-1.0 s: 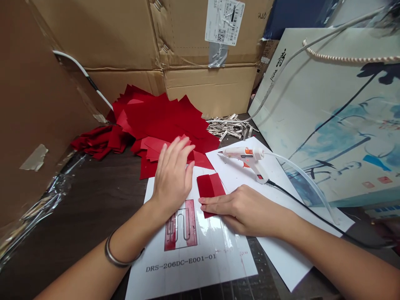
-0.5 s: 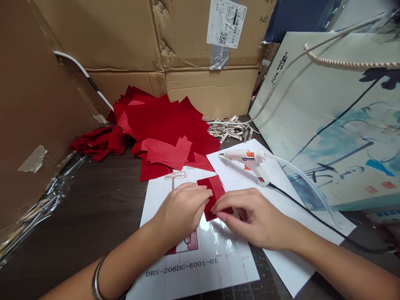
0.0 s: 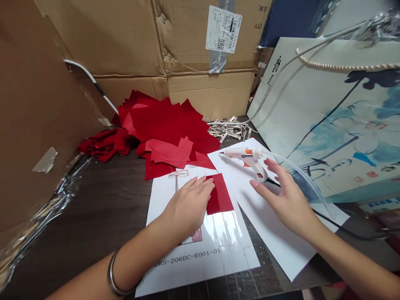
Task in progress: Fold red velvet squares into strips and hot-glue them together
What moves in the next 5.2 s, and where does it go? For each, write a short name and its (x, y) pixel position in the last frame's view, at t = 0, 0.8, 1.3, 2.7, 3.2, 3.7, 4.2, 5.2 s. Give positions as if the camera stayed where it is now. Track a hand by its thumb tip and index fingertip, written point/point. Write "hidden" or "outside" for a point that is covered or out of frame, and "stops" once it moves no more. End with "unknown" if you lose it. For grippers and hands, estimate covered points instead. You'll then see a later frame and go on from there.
red velvet piece: (217, 195) (215, 191) stops
white hot glue gun: (248, 157) (250, 161) (246, 163) (247, 164) (248, 163) (246, 164) (245, 163) (242, 165)
right hand: (253, 180)/(262, 162) (244, 165)/(236, 171) (240, 169)/(228, 167) (239, 170)/(227, 170) (241, 169)/(226, 161) (239, 171)/(225, 165) (238, 170)/(229, 168) (235, 172)/(231, 172)

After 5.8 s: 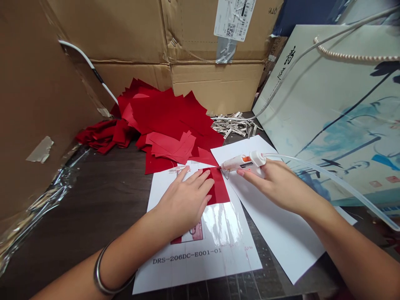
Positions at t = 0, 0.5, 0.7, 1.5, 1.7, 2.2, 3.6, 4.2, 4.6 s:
white hot glue gun: (248, 163) (249, 163) (250, 164) (262, 178) (260, 178) (258, 179) (252, 169) (252, 171) (251, 177)
right hand: (241, 170)/(236, 173) (242, 171)/(239, 172) (242, 172)/(236, 172) (260, 190)/(265, 192) (256, 190)/(264, 193) (255, 190)/(278, 197) (247, 177)/(249, 180) (248, 182)/(244, 180) (247, 187)/(255, 192)

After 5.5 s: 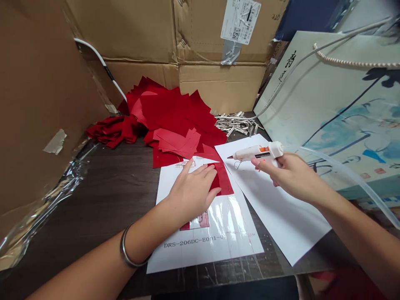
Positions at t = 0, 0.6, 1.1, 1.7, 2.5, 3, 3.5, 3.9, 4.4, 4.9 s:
red velvet piece: (221, 179) (221, 179) (221, 179) (220, 178) (215, 178) stops
left hand: (218, 189)/(217, 177) (218, 188)/(217, 176) (218, 189)/(217, 176) (218, 189)/(217, 176) (215, 189)/(213, 178) (216, 189)/(213, 179) (211, 189)/(206, 180) (208, 187)/(207, 179) (205, 176)/(215, 170) (202, 179)/(213, 172)
right hand: (254, 160)/(250, 167) (250, 158)/(244, 154) (263, 206)/(253, 192) (234, 162)/(231, 178) (227, 180)/(218, 173) (224, 182)/(213, 171) (221, 184)/(212, 174) (219, 185)/(211, 175) (219, 185)/(210, 178) (219, 209)/(215, 197)

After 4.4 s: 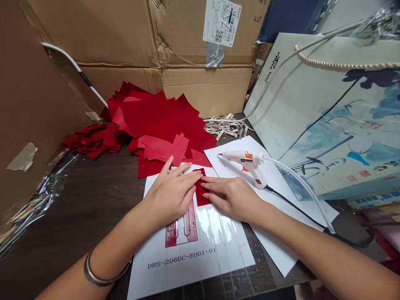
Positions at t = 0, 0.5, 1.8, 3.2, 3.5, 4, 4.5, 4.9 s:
red velvet piece: (201, 187) (201, 186) (199, 187) (199, 190) (197, 190) (200, 198) (205, 204) (208, 204)
left hand: (193, 186)/(204, 178) (190, 189)/(202, 180) (200, 173)/(193, 168) (208, 181)/(210, 181) (203, 183)/(211, 181) (212, 197)/(217, 189) (212, 198)/(215, 207) (213, 195)/(217, 205)
right hand: (207, 194)/(199, 187) (206, 222)/(204, 207) (207, 191)/(206, 185) (202, 205)/(204, 218) (209, 201)/(208, 195) (220, 195)/(217, 191) (217, 197)/(216, 197) (218, 192)/(218, 194)

